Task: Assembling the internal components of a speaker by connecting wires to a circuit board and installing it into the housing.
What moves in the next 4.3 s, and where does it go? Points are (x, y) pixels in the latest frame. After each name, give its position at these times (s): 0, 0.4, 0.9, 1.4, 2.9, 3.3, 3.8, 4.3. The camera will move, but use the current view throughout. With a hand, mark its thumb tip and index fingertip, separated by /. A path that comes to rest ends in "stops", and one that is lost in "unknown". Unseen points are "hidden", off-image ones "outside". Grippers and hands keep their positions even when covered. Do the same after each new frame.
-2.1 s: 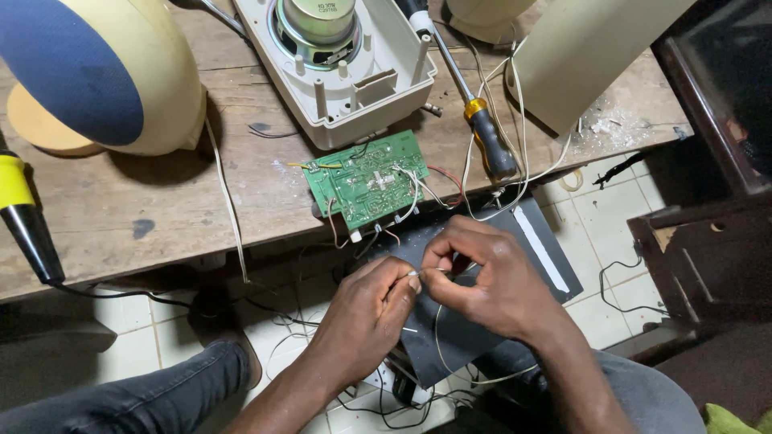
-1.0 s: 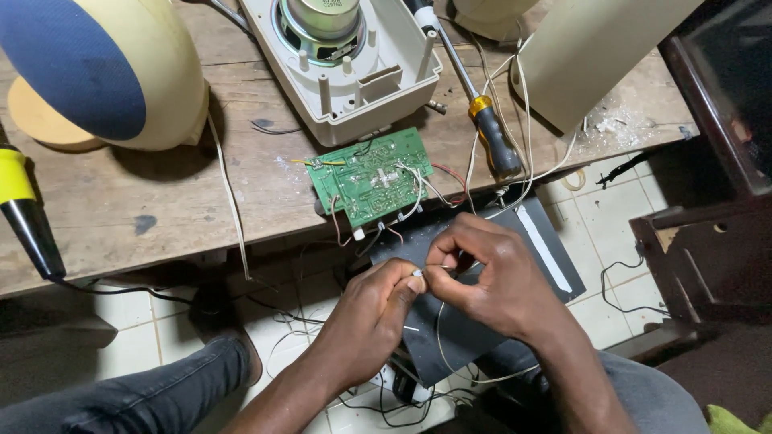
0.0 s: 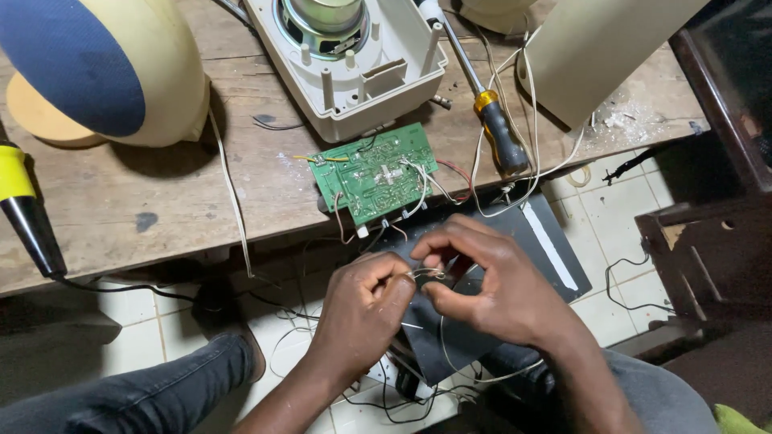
left hand: (402, 281)/(397, 301) (400, 279)/(400, 300) (418, 270)/(414, 293) (420, 272)/(425, 290) (417, 277)/(422, 289) (406, 276)/(398, 297) (415, 275)/(408, 298) (417, 275)/(411, 296)
right hand: (434, 289)/(416, 262) (422, 284)/(420, 286) (434, 271)/(430, 274) (437, 272)/(436, 276) (439, 280)/(437, 280) (423, 278)/(421, 268) (443, 269)/(434, 268) (441, 267)/(438, 274)

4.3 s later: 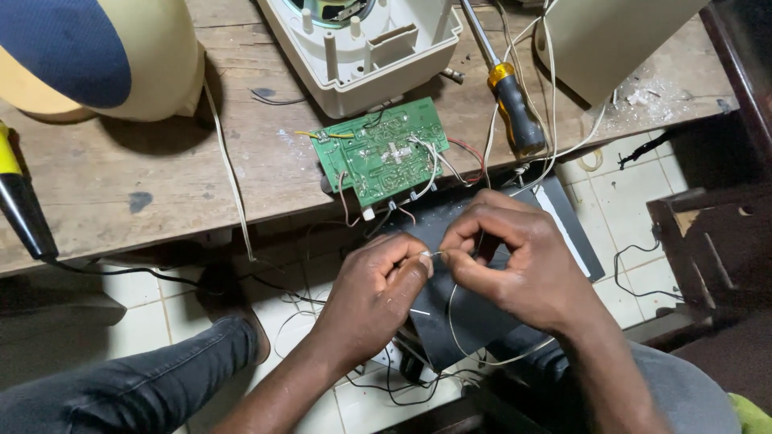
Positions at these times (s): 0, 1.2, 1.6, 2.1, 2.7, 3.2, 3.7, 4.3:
tiny white plastic connector: (425, 254) (427, 253) (427, 254) (426, 257) (416, 251) (407, 247) (402, 247) (384, 257)
left hand: (426, 260)/(419, 282) (430, 260)/(433, 277) (431, 259)/(434, 276) (422, 259)/(436, 279) (417, 250)/(427, 263) (425, 265)/(421, 264) (427, 271)/(438, 243) (428, 266)/(427, 265)
right hand: (452, 252)/(449, 260) (445, 249)/(447, 257) (447, 250)/(447, 257) (441, 251)/(447, 260) (441, 255)/(434, 253) (440, 257)/(438, 256) (451, 250)/(445, 246) (441, 254)/(439, 251)

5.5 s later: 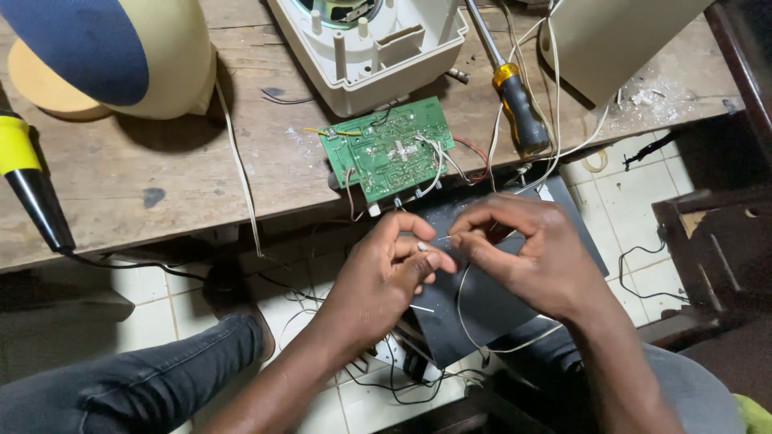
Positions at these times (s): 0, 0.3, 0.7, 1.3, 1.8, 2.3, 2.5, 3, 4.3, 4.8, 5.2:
tiny white plastic connector: (422, 246) (439, 248) (440, 250) (437, 244) (436, 245) (439, 248) (439, 249) (438, 249) (429, 246) (437, 248) (436, 249)
left hand: (437, 256)/(432, 243) (443, 255)/(450, 244) (427, 252)/(445, 252) (435, 255)/(440, 247) (436, 253)/(439, 251) (434, 255)/(442, 256) (436, 255)/(443, 257) (434, 256)/(443, 257) (420, 244)/(432, 251) (428, 251)/(440, 254) (429, 252)/(441, 255)

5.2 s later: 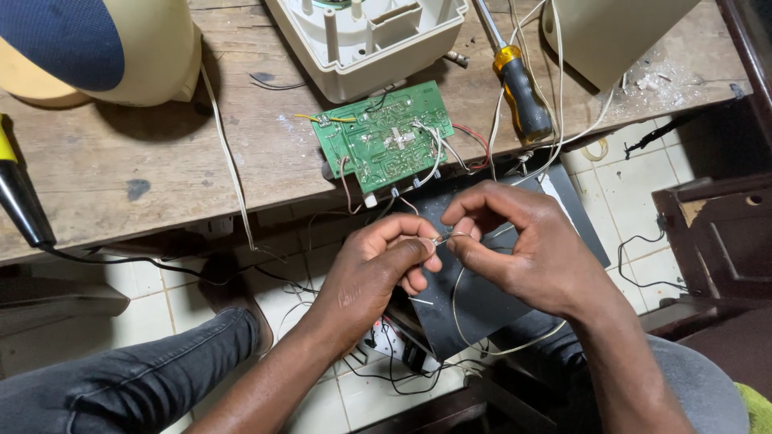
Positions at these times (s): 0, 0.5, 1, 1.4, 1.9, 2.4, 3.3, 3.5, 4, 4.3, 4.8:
thin white two-strand wire: (454, 299) (453, 301) (452, 305) (522, 279) (603, 193) (538, 210) (529, 216) (520, 221) (573, 232) (527, 213) (410, 238)
black panel with white strip: (496, 263) (496, 263) (496, 263) (499, 253) (573, 228) (594, 236) (590, 231) (588, 242) (599, 261) (539, 244) (518, 237)
black wooden speaker cabinet: hidden hidden hidden (464, 269) (464, 269) (464, 269) (472, 250) (458, 252) (467, 282) (418, 296) (402, 277)
left hand: (426, 244)/(439, 247) (425, 248)/(439, 253) (418, 240)/(423, 253) (397, 234)/(402, 245) (399, 266)/(396, 276) (443, 357)/(443, 360) (460, 322)/(452, 306) (446, 322)/(437, 309) (459, 360)/(453, 345) (436, 377)/(427, 362) (444, 358)/(423, 339)
right hand: (463, 241)/(448, 227) (460, 247)/(449, 218) (448, 255)/(433, 228) (389, 294)/(420, 258) (489, 251)/(531, 223) (535, 238)/(557, 199) (543, 236)/(562, 214) (534, 233)/(563, 209) (573, 260)/(571, 228) (537, 248)/(536, 222) (427, 256)/(420, 268)

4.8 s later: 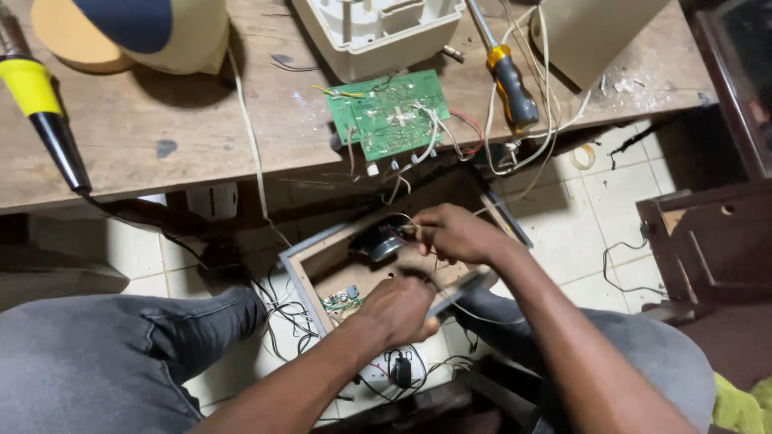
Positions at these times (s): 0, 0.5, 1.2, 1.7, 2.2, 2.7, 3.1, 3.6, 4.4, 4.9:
thin white two-strand wire: (408, 218) (442, 277) (395, 290) (397, 293) (399, 258) (397, 260) (397, 264) (399, 265) (408, 267) (422, 256)
black wooden speaker cabinet: (398, 259) (418, 280) stops
left hand: (435, 332)/(416, 316) (416, 294)/(422, 290) (390, 253)/(393, 263) (397, 246)/(395, 262) (395, 247)/(391, 266) (396, 246)/(393, 267) (396, 246)/(393, 267) (395, 246)/(392, 268) (395, 254)/(392, 271) (408, 230)/(416, 231)
right hand: (422, 235)/(416, 247) (421, 249)/(414, 245) (392, 252)/(397, 248) (395, 250)/(398, 250) (407, 248)/(407, 242) (405, 250)/(400, 246) (406, 244)/(403, 248) (405, 246)/(403, 249) (418, 247)/(415, 250) (415, 256)/(418, 263)

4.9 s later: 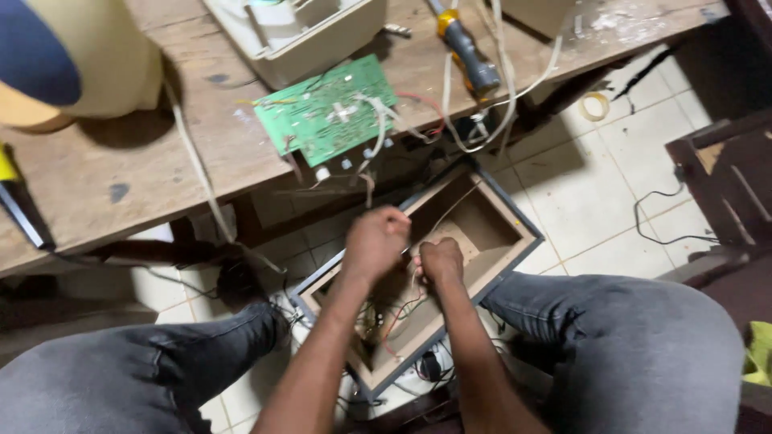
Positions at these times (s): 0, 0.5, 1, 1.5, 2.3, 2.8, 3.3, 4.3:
thin white two-strand wire: (422, 247) (460, 223) (453, 221) (462, 214) (446, 222) (434, 224) (429, 217) (421, 215)
black wooden speaker cabinet: (416, 275) (422, 277) (415, 276) (415, 279) (419, 277) (412, 280) (406, 256) (407, 251)
left hand: (396, 225)/(407, 224) (398, 192)/(381, 205) (381, 208)/(369, 216) (402, 212)/(371, 223) (327, 288)/(316, 275) (321, 294)/(322, 268) (324, 256)/(313, 259) (373, 281)/(369, 287)
right hand: (414, 249)/(420, 255) (400, 258)/(405, 254) (399, 261)/(399, 261) (410, 238)/(401, 245) (452, 179)/(452, 188) (444, 183)/(447, 195) (440, 184)/(441, 198) (433, 185)/(438, 194)

